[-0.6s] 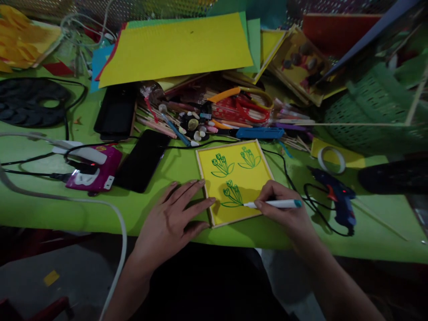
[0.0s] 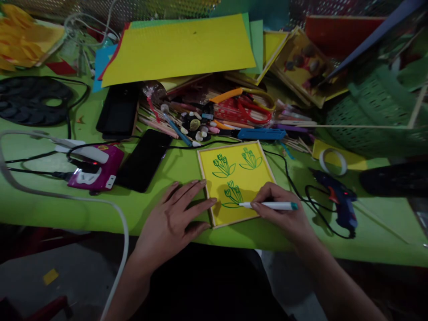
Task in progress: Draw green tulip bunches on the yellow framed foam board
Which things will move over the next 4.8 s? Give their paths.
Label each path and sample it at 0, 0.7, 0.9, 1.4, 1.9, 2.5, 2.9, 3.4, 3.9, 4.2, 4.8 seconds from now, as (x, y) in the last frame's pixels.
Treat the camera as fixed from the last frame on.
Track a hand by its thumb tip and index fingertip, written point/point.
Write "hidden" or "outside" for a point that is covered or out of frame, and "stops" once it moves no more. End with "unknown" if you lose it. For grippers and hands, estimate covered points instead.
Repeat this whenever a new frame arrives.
white marker with green end: (270, 205) (283, 205) (282, 207) (277, 209) (275, 207) (276, 200) (281, 196) (281, 202) (279, 208) (276, 211) (276, 210)
right hand: (251, 203)/(258, 207) (261, 201)/(265, 199) (261, 204)/(267, 204) (257, 206)/(263, 209) (256, 203)/(262, 206) (257, 196)/(265, 199) (261, 190)/(270, 195) (262, 195)/(270, 199) (261, 203)/(268, 208) (257, 207)/(265, 211) (257, 207)/(263, 210)

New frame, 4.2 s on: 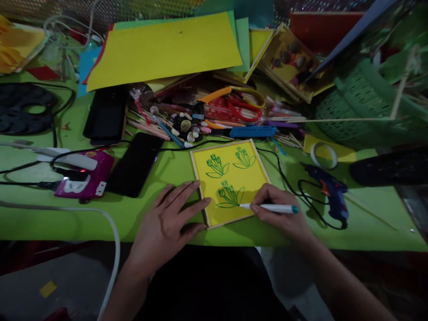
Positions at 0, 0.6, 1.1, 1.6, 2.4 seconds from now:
white marker with green end: (270, 208) (269, 207) (269, 207) (287, 198) (302, 190)
left hand: (199, 220)/(209, 201) (199, 220)/(209, 201) (196, 219)/(209, 201) (197, 219)/(207, 197) (194, 213)/(203, 193)
right hand: (251, 206)/(258, 209) (251, 205)/(257, 208) (250, 206)/(256, 209) (268, 194)/(273, 191) (298, 184)/(291, 183)

